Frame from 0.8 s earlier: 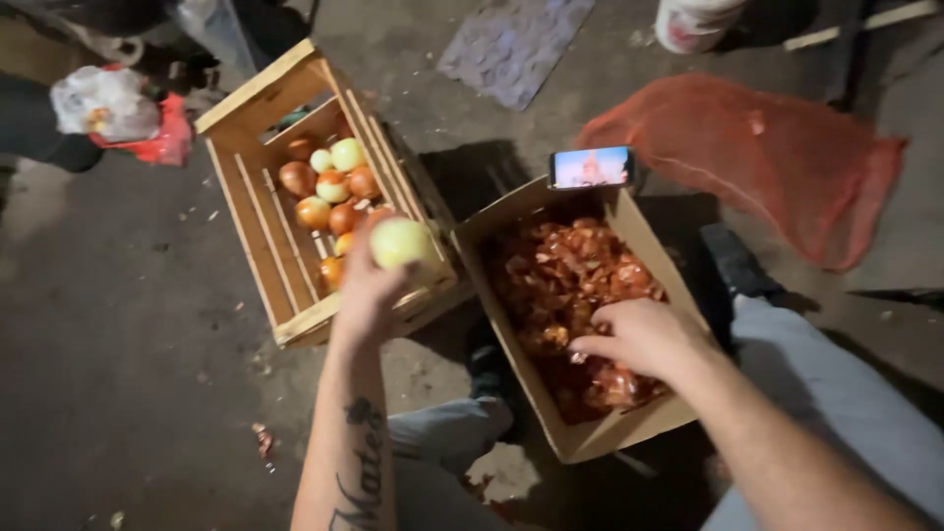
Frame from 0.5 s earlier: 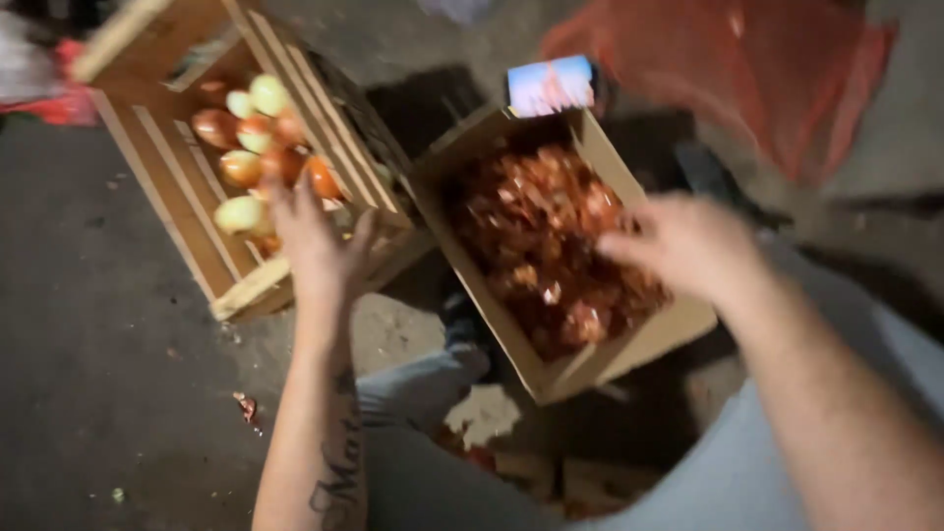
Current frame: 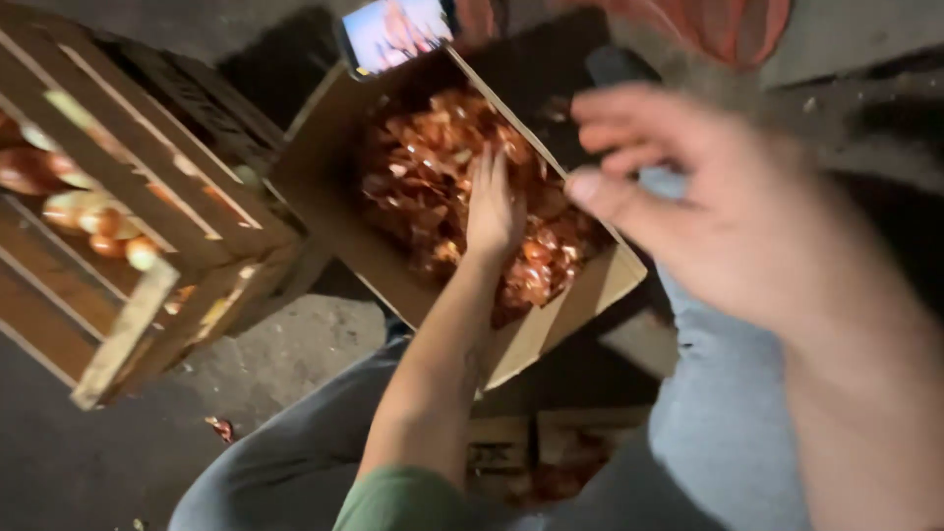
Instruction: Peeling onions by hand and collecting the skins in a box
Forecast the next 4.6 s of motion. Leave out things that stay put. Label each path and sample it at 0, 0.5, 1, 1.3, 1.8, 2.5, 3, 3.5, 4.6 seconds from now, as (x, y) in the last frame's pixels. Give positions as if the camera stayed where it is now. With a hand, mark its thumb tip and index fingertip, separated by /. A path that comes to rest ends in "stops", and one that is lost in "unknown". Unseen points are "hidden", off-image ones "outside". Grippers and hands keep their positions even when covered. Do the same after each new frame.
large orange onion: hidden hidden (489, 235) (472, 252) (443, 241) (438, 227) (416, 241) (430, 260) (453, 274)
left hand: (517, 193)/(502, 148) (526, 192)/(510, 131) (503, 281)/(477, 201) (507, 337)/(438, 221) (496, 279)/(463, 203) (401, 229)/(437, 193) (410, 238)/(409, 190) (398, 255)/(421, 186) (492, 295)/(439, 188)
right hand: (590, 189)/(584, 105) (584, 186)/(588, 98) (478, 257)/(493, 195) (459, 236)/(458, 214) (502, 189)/(495, 179) (506, 228)/(485, 191) (465, 271)/(441, 199) (505, 220)/(493, 203) (470, 221)/(492, 229)

